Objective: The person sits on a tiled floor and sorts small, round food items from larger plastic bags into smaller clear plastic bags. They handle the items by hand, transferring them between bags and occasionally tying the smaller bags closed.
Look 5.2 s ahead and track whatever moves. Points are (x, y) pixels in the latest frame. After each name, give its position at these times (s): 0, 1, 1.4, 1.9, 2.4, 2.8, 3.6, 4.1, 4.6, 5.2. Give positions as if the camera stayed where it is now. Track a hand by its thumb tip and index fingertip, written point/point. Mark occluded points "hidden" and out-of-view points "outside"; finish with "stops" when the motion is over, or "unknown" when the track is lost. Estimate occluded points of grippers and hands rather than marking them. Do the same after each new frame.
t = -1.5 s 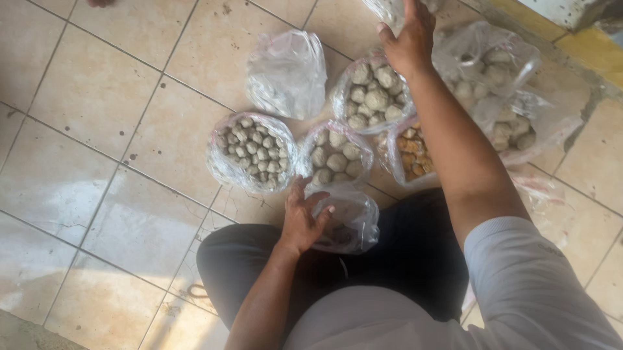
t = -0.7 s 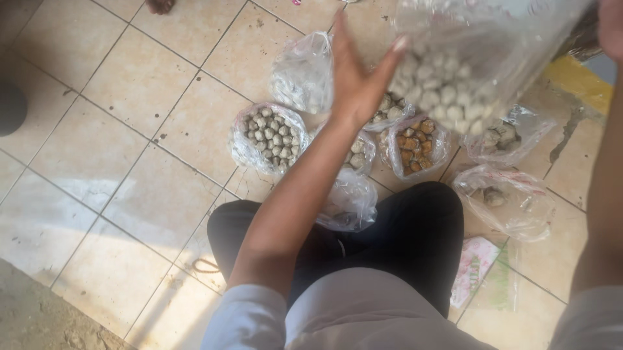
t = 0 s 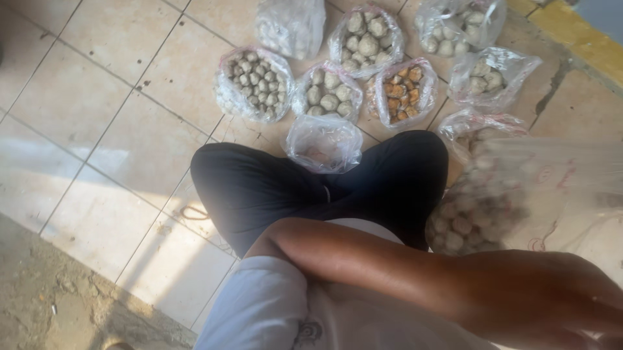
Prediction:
clear bag of small meatballs with gathered neck: (479, 209) (412, 187) (402, 178) (273, 125) (134, 22) (116, 26) hidden hidden hidden hidden
left hand: (572, 337)/(605, 341) (453, 232)/(468, 225) (422, 220)/(439, 192) (269, 102)/(281, 115) (133, 25)/(133, 31) (208, 104)/(196, 93) (262, 142)/(256, 138) (277, 148)/(267, 134) (248, 128)/(238, 119) (269, 129)/(258, 114)
right hand: (556, 168)/(563, 154) (467, 245)/(470, 239) (453, 216)/(445, 217) (446, 118)/(458, 108) (409, 139)/(414, 128) (403, 120)/(409, 112) (420, 107)/(419, 106) stops

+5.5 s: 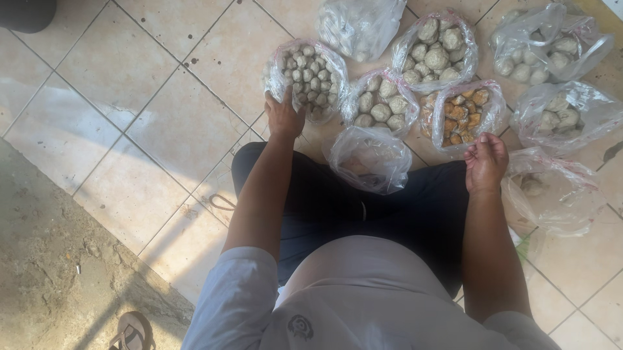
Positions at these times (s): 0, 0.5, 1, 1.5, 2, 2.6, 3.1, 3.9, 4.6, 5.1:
empty clear plastic bag: (370, 159) (370, 159) (370, 159) (370, 159) (370, 159) (370, 159) (350, 153) (348, 160) (363, 160) (363, 160)
clear bag of medium smooth meatballs: (381, 102) (381, 102) (381, 102) (381, 102) (381, 102) (381, 102) (381, 102) (381, 102) (376, 117) (379, 99)
left hand: (304, 109)/(289, 85) (277, 90)/(265, 86) (269, 85)/(266, 88) (255, 83)/(256, 86) (296, 87)/(274, 63) (322, 115)/(297, 91) (334, 155)/(317, 123) (334, 144)/(319, 122) (276, 92)/(257, 99) (281, 97)/(253, 102)
right hand: (481, 136)/(482, 134) (460, 135)/(463, 130) (451, 133)/(453, 128) (448, 136)/(451, 131) (431, 139)/(434, 134) (456, 130)/(458, 126) (362, 169)/(363, 162) (360, 133)/(363, 128) (390, 129)/(410, 127) (388, 113)/(412, 102)

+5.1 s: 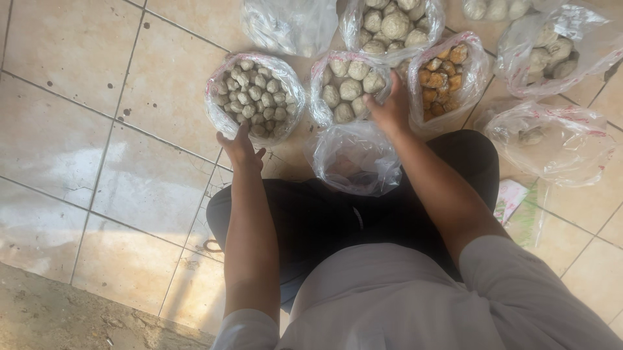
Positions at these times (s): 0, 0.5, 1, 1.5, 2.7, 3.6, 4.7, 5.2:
empty clear plastic bag: (355, 158) (355, 161) (356, 153) (418, 124) (515, 93) stops
clear bag of medium smooth meatballs: (350, 88) (355, 86) (355, 86) (355, 86) (348, 125) (347, 144) (347, 138) (353, 135)
left hand: (245, 122)/(218, 132) (340, 160)/(322, 136) (338, 158)/(328, 143) (361, 144)/(356, 133) (310, 135)/(308, 133) (324, 146)/(322, 141) (310, 144)/(314, 142) (314, 145)/(317, 142)
right hand: (366, 97)/(390, 73) (372, 146)/(371, 131) (346, 187)/(340, 156) (404, 153)/(416, 104) (390, 143)/(398, 137) (370, 148)/(366, 139) (339, 143)/(341, 117) (331, 150)/(339, 117)

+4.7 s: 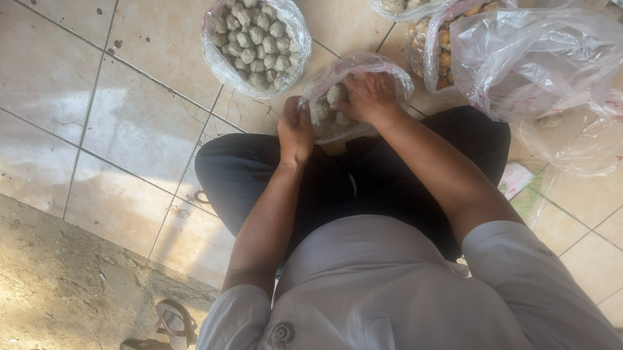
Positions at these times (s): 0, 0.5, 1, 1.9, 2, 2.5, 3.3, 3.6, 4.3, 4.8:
clear bag of medium smooth meatballs: (346, 99) (353, 96) (361, 104) (370, 95) (371, 94) (372, 98) (371, 99) (366, 99) (349, 103) (333, 108)
left hand: (306, 102)/(311, 101) (310, 104)/(314, 101) (327, 107)/(328, 107) (334, 90)/(341, 92) (335, 90)/(342, 92) (337, 89)/(345, 93) (333, 88)/(342, 78) (332, 89)/(342, 79) (307, 101)/(314, 92) (285, 85)/(298, 80)
right hand: (338, 106)/(344, 78) (329, 113)/(342, 78) (372, 133)/(361, 98) outside outside outside (385, 28)/outside (377, 29)/outside (330, 135)/(325, 127) (325, 125)/(326, 110)

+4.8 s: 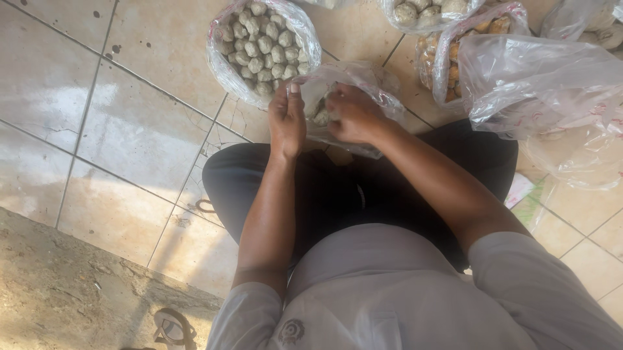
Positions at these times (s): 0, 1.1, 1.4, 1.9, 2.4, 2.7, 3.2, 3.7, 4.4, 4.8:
clear bag of medium smooth meatballs: (343, 109) (375, 96) (359, 86) (431, 50) outside outside hidden hidden hidden hidden
clear bag of large rough meatballs: (428, 12) (428, 12) (428, 12) (428, 12) outside outside (412, 16) (390, 62) (369, 67) (370, 72)
left hand: (294, 86)/(307, 81) (341, 109)/(337, 101) (366, 126)/(367, 105) outside outside outside (348, 27)/(346, 30) (310, 123)/(303, 128) (293, 120)/(292, 121) (297, 118)/(294, 117)
right hand: (333, 126)/(334, 110) outside (360, 135)/(376, 94) (466, 34)/(477, 10) unknown

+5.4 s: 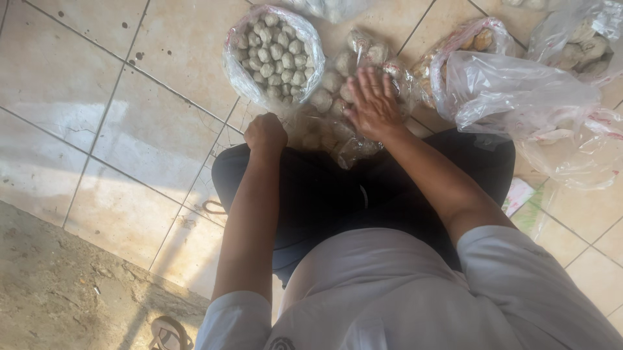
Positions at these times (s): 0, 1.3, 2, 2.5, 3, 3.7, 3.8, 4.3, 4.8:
clear bag of large rough meatballs: (355, 86) (366, 89) (361, 98) (364, 90) (362, 94) (337, 88) stops
left hand: (275, 127)/(276, 124) (273, 128)/(274, 125) (275, 124)/(260, 114) (353, 148)/(353, 132) (364, 152)/(363, 123) (368, 150)/(362, 119) (368, 150)/(362, 119) (371, 149)/(366, 116) (371, 145)/(363, 116)
right hand: (348, 102)/(363, 68) (330, 134)/(328, 112) (363, 162)/(358, 159) (374, 162)/(371, 138) (381, 153)/(374, 125) (367, 115)/(359, 97) (362, 113)/(358, 98) (369, 102)/(372, 96) (358, 105)/(361, 62)

